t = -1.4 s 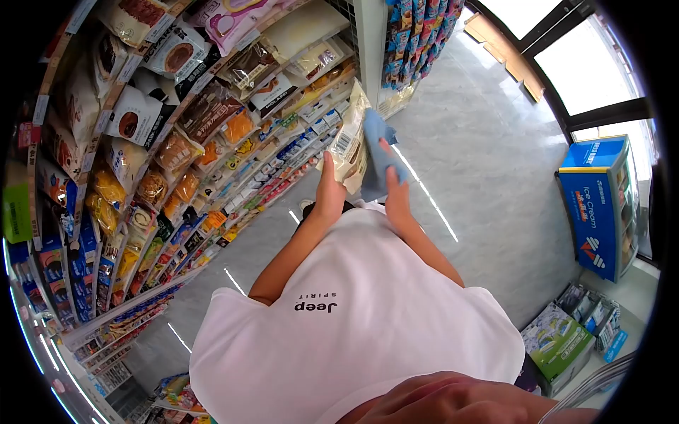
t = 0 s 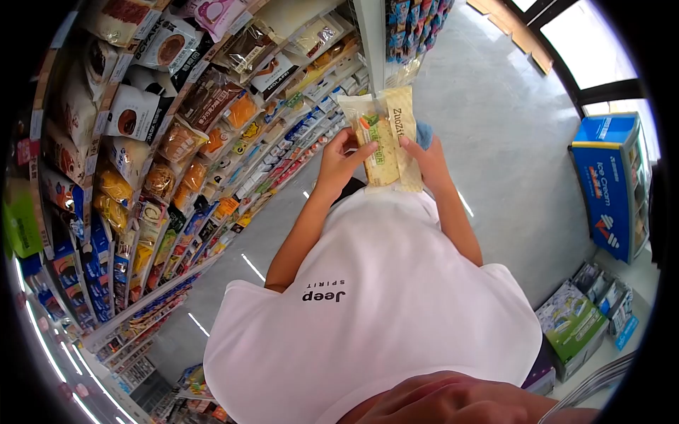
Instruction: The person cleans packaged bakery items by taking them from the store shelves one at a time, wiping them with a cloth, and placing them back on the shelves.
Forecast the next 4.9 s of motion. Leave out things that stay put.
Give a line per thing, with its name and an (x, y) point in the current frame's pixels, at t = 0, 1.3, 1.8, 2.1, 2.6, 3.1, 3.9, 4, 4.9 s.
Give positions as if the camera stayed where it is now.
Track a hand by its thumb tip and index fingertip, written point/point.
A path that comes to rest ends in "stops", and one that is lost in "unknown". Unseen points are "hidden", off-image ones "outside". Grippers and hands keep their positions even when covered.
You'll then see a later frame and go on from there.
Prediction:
blue cleaning cloth: (423, 136) (425, 147) (429, 146) (429, 147) (426, 147) (421, 143) (418, 136) (417, 133) (248, 215)
cream-colored sandwich cake package: (383, 140) outside hidden hidden hidden outside outside outside hidden
left hand: (373, 144)/(368, 132) outside unknown
right hand: (402, 135)/(400, 129) (452, 136)/(434, 129) (453, 137)/(437, 129) (456, 138)/(439, 128) (452, 137)/(437, 128) (446, 133)/(430, 125) (438, 121)/(423, 115) (435, 118)/(420, 114) (246, 203)/(248, 197)

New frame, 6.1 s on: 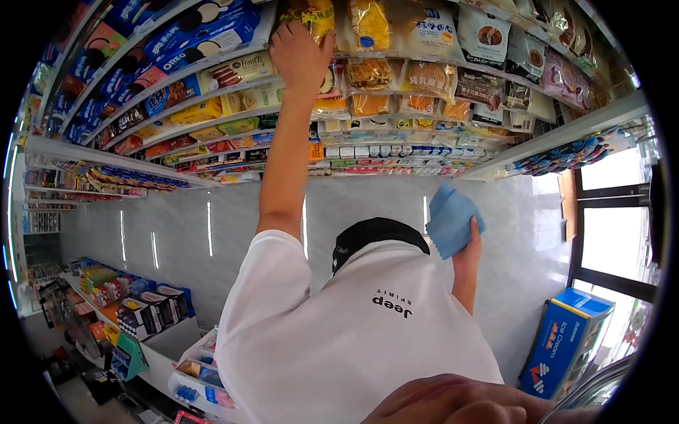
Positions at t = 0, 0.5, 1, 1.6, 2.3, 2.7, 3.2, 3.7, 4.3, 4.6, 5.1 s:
blue cleaning cloth: (453, 219) (455, 226) (459, 218) (476, 214) (471, 165) (468, 167) (434, 201) (455, 191) (482, 201) (466, 219) (449, 199)
yellow banana bread package: (314, 19) (313, 18) (346, 92) (426, 170) (438, 209) (441, 217) (444, 151) (460, 159) (445, 194) (445, 195) (434, 156)
left hand: (330, 36)/(299, 26) (324, 33)/(298, 23) (338, 118)/(344, 91) (433, 196)/(434, 163) (446, 228)/(451, 187) (441, 191)/(449, 173) (422, 154)/(451, 161) (430, 171)/(442, 177) (448, 186)/(459, 184) (441, 194)/(442, 186) (414, 173)/(432, 177)
right hand: (476, 217)/(464, 211) (478, 223)/(466, 216) (484, 220)/(471, 209) (496, 222)/(488, 209) (450, 206)/(459, 178) (454, 207)/(460, 180) (426, 248)/(418, 222) (443, 231)/(446, 202) (496, 211)/(491, 197) (487, 220)/(472, 205) (438, 238)/(442, 208)

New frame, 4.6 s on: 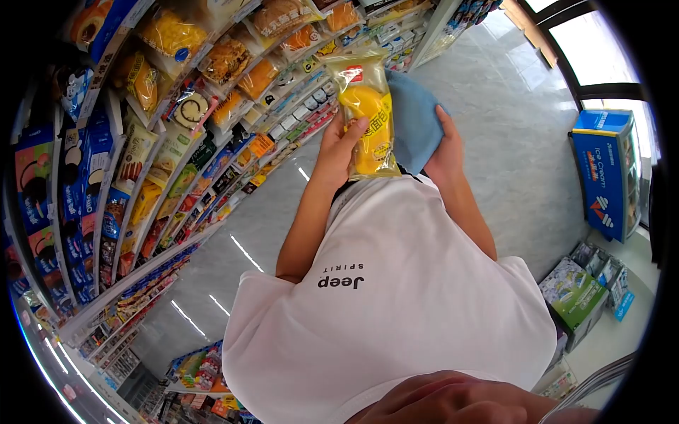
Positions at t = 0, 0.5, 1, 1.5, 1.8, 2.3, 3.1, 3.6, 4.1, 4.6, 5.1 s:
blue cleaning cloth: (415, 120) (362, 125) (366, 100) (353, 127) (351, 126) (395, 117) (427, 105) (427, 110) (418, 115) stops
yellow banana bread package: (367, 117) (334, 82) (367, 167) (338, 84) (332, 83) (368, 124) (159, 98) (162, 90) (154, 85) (148, 86) (150, 92)
left hand: (361, 119)/(362, 106) (328, 114)/(353, 102) (350, 122)/(377, 109) (346, 102)/(377, 83) (339, 98)/(371, 80) (344, 107)/(368, 105) (149, 87)/(137, 92) (137, 67)/(127, 84) (123, 64)/(122, 70) (122, 77)/(122, 81) (131, 71)/(110, 71)
right hand: (437, 106)/(413, 100) (380, 173)/(361, 139) (373, 149)/(354, 116) (371, 167)/(345, 145) (371, 172)/(346, 148) (430, 116)/(400, 87) (464, 94)/(439, 82) (462, 97)/(439, 86) (453, 98)/(430, 90) (454, 102)/(432, 93) (450, 100)/(426, 93)

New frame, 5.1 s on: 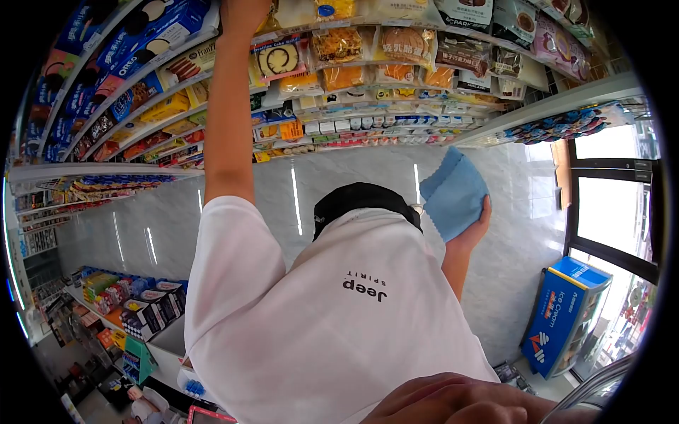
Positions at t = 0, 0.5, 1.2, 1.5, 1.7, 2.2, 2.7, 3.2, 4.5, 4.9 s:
blue cleaning cloth: (454, 194) (451, 196) (450, 196) (451, 201) (453, 204) (452, 202) (486, 191) (457, 160) (424, 177) (433, 168)
clear yellow bread package with blue sticker: (334, 8) (334, 8) (334, 8) (338, 6) (328, 4) (333, 43) (411, 168) (421, 195) (430, 139) (407, 191)
left hand: outside outside outside outside outside (317, 40)/(339, 27) (416, 179)/(415, 144) (427, 200)/(437, 167) (398, 139)/(424, 150) (403, 149)/(428, 153)
right hand: (487, 198)/(472, 181) (485, 198)/(469, 182) (484, 199)/(468, 183) (484, 205)/(468, 188) (486, 209)/(470, 193) (486, 207)/(472, 190) (494, 202)/(496, 177) (439, 193)/(447, 165) (415, 218)/(412, 192) (424, 202)/(424, 175)

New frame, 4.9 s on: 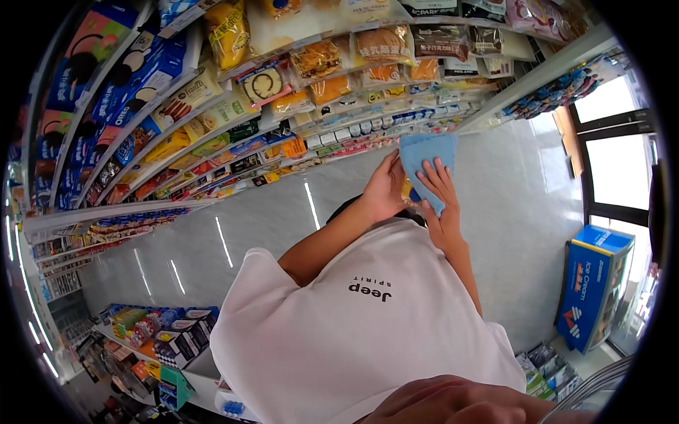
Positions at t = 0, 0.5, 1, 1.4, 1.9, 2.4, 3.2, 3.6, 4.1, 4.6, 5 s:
blue cleaning cloth: (428, 164) (443, 167) (466, 168) (430, 151) (423, 151) (415, 156) (438, 152) (429, 160) (447, 176) (452, 179) (452, 181)
clear yellow bread package with blue sticker: (408, 191) (426, 170) (391, 152) (407, 192) (410, 200) (391, 129) (412, 143) (388, 137) (320, 78) (300, 30) (305, 28)
left hand: (397, 150)/(423, 150) (413, 167)/(425, 156) (390, 149)/(381, 137) (415, 172)/(409, 143) (416, 184)/(410, 146) (388, 145)/(384, 133) (405, 153)/(393, 119) (390, 143)/(371, 120) (337, 87)/(291, 58) (301, 7)/outside outside
right hand: (425, 199)/(420, 173) (451, 183)/(443, 165) (495, 176)/(480, 160) (415, 186)/(412, 156) (416, 183)/(410, 158) (408, 194)/(407, 163) (446, 160)/(438, 139) (458, 154)/(439, 143) (480, 174)/(463, 163) (485, 179)/(468, 167) (485, 179)/(468, 168)

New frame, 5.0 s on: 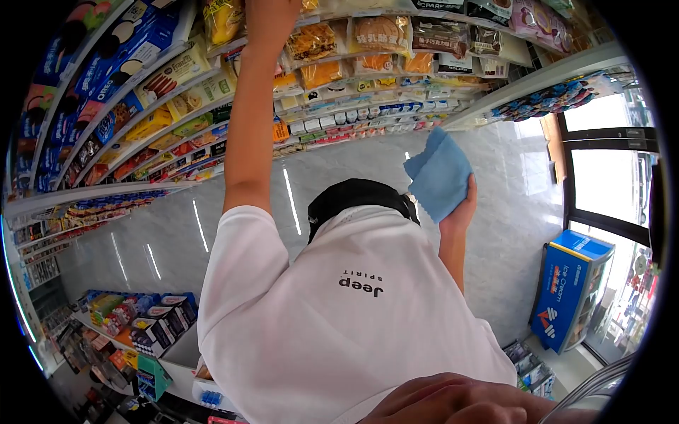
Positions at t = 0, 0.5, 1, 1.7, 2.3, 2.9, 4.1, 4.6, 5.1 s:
blue cleaning cloth: (439, 175) (442, 177) (444, 179) (448, 184) (455, 186) (457, 186) (486, 181) (469, 157) (465, 162)
clear yellow bread package with blue sticker: (308, 6) (312, 5) hidden hidden outside stops
round pastry in translucent wrapper: hidden hidden hidden outside outside (377, 0) (439, 140) (434, 156) (439, 159)
left hand: outside outside outside outside (380, 6)/outside outside (411, 138)/(417, 126) (431, 162)/(438, 148) (433, 176)/(441, 156)

